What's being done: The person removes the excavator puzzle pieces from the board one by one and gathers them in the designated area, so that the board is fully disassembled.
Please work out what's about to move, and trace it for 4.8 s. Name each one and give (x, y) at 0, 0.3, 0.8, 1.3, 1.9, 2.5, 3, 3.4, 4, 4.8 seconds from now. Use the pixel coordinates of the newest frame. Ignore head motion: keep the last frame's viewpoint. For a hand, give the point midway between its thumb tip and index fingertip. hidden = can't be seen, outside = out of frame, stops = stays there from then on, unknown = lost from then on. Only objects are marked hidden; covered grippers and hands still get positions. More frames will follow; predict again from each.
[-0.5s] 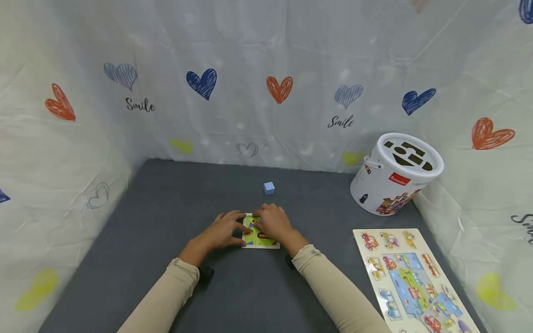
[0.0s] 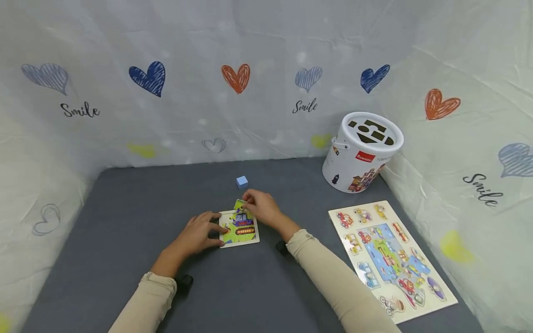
green puzzle piece with excavator arm: (240, 205) (264, 210) hidden hidden hidden (264, 212) stops
puzzle piece with purple cab top: (239, 217) (239, 217) (239, 217) (235, 218) (234, 216) (277, 210) (273, 211) hidden hidden hidden
green corner puzzle piece with cab edge: (249, 216) (249, 216) (249, 216) (249, 216) (249, 216) (249, 216) (249, 216) (250, 217) (267, 206) hidden
right hand: (242, 205) (263, 207) (244, 211) (230, 219) (230, 214) (274, 205) (265, 206) (242, 220) (263, 203) unknown

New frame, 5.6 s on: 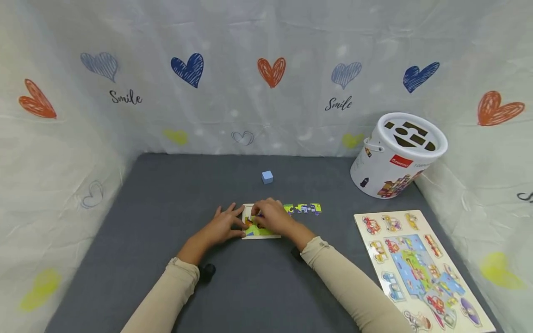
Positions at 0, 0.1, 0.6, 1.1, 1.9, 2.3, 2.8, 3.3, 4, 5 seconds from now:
puzzle piece with excavator bucket: (251, 220) (253, 216) (291, 220) stops
puzzle piece with purple body and track: (261, 221) (261, 221) (261, 221) (261, 221) (273, 212) (304, 218) hidden hidden (304, 220) (304, 220)
puzzle piece with excavator rear: (271, 222) (271, 222) (271, 222) (271, 222) (271, 222) (271, 222) (271, 221) (274, 218) (319, 218) (318, 219)
right hand: (252, 216) (256, 211) (290, 216) (269, 215) (274, 206) (304, 212) (278, 217) (278, 216) (320, 216) (250, 226)

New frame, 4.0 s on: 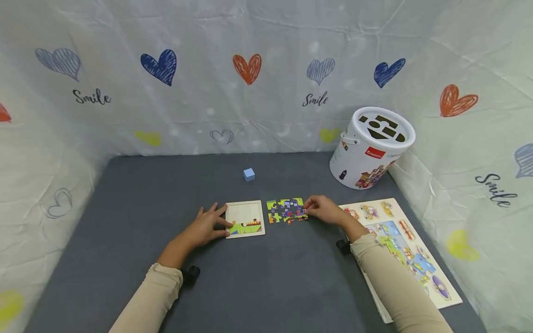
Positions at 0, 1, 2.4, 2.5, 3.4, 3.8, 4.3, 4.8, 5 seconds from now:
green corner puzzle piece with gray rubble: (234, 229) (234, 228) (259, 217) (271, 209) (275, 231) stops
right hand: (302, 211) (234, 225) (256, 212) (265, 213) (273, 223) (252, 223) (246, 225) stops

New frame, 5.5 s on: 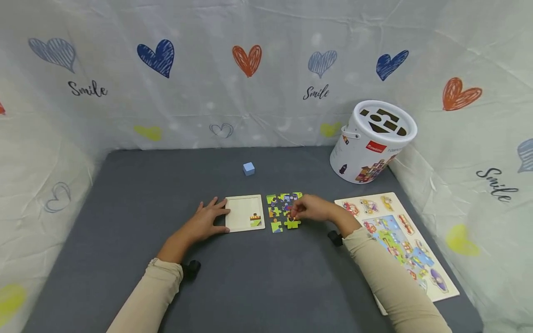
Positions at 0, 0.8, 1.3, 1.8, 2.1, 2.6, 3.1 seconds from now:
green corner puzzle piece with track end: (256, 221) (256, 221) (256, 221) (256, 220) (262, 220) (304, 220) (305, 222)
right hand: (290, 218) (274, 214) (255, 218) (255, 215) (262, 213) (302, 213) (302, 217)

